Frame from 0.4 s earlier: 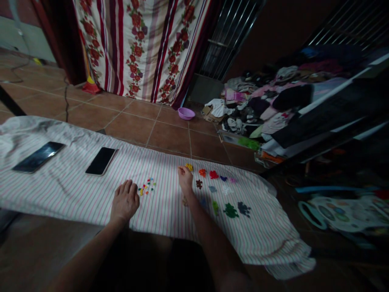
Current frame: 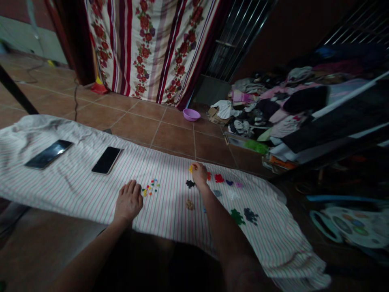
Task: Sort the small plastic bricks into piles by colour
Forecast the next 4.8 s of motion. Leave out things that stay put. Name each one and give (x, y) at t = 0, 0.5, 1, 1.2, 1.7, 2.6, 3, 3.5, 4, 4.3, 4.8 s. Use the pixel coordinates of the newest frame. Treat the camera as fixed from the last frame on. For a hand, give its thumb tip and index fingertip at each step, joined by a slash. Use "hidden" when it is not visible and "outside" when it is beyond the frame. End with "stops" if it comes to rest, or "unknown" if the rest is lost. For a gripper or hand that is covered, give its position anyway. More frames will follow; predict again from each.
right hand: (194, 167)/(190, 165) (192, 168)/(188, 168) (193, 170)/(187, 168) (192, 169)/(186, 167) (190, 168)/(185, 168) (160, 187)/(157, 186) (160, 187)/(157, 185) (159, 187)/(155, 184) (158, 185)/(154, 181) stops

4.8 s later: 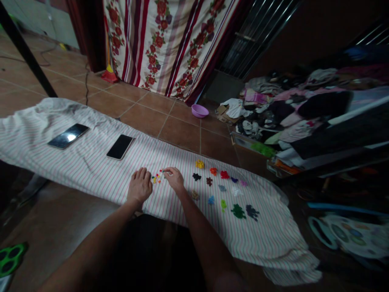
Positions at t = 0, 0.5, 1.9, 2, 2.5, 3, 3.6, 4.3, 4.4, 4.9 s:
small dark green brick: (162, 170) (172, 168) (244, 214) (243, 214) (244, 213) hidden hidden hidden hidden hidden
small yellow brick: hidden hidden hidden hidden hidden hidden (155, 179) (154, 179) (154, 179) (166, 177)
right hand: (165, 173)/(163, 172) (171, 171)/(171, 169) (243, 217)/(241, 214) (243, 217)/(241, 214) (245, 218)/(242, 213) (201, 196)/(197, 191) (160, 179)/(156, 176) (156, 180)/(151, 177) (156, 179)/(152, 176) (168, 179)/(165, 176)

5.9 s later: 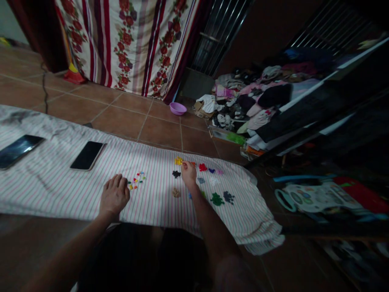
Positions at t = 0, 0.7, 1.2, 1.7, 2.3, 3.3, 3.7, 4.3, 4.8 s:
small tan brick: hidden hidden hidden hidden (140, 171) (151, 175) (174, 184) (174, 188) (174, 189)
right hand: (183, 165)/(181, 164) (180, 160)/(177, 160) (179, 160)/(176, 160) (160, 164)/(156, 164) (142, 173)/(138, 172) (152, 178)/(149, 176) (175, 187)/(172, 185) (175, 191)/(172, 188) (177, 193)/(172, 188)

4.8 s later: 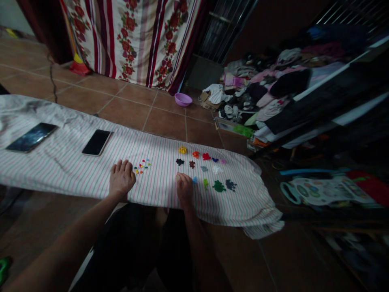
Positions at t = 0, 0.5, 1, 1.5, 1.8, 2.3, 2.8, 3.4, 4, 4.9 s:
small yellow brick: hidden hidden hidden hidden hidden (143, 167) (143, 167) (161, 157) (178, 153) (183, 149)
right hand: (180, 179)/(176, 174) (174, 176)/(171, 173) (145, 168)/(141, 166) (140, 166)/(138, 167) (141, 167)/(140, 166) (143, 166)/(140, 165) (142, 166)/(140, 165) (161, 157)/(159, 158) (178, 156)/(176, 154) (186, 149)/(183, 148)

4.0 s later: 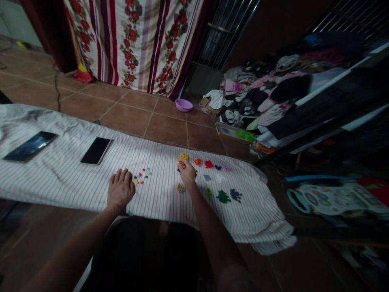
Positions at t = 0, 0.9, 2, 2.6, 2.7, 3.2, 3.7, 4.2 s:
small pink brick: hidden hidden hidden (136, 175) (136, 175) (149, 168) (171, 168) (188, 171)
right hand: (179, 164)/(177, 162) (187, 156)/(184, 156) (145, 170)/(142, 170) (137, 177)/(137, 178) (137, 177)/(136, 178) (149, 170)/(148, 171) (171, 170)/(168, 168) (189, 173)/(186, 171)

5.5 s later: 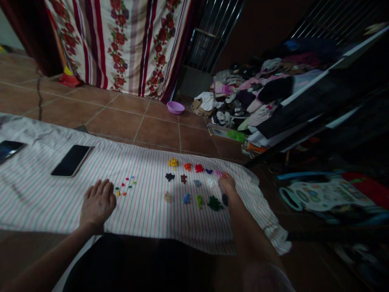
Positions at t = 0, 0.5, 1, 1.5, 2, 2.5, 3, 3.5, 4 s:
small red brick: (123, 185) (123, 185) (123, 185) (123, 185) (123, 185) (123, 185) (126, 182) (125, 183) (130, 189)

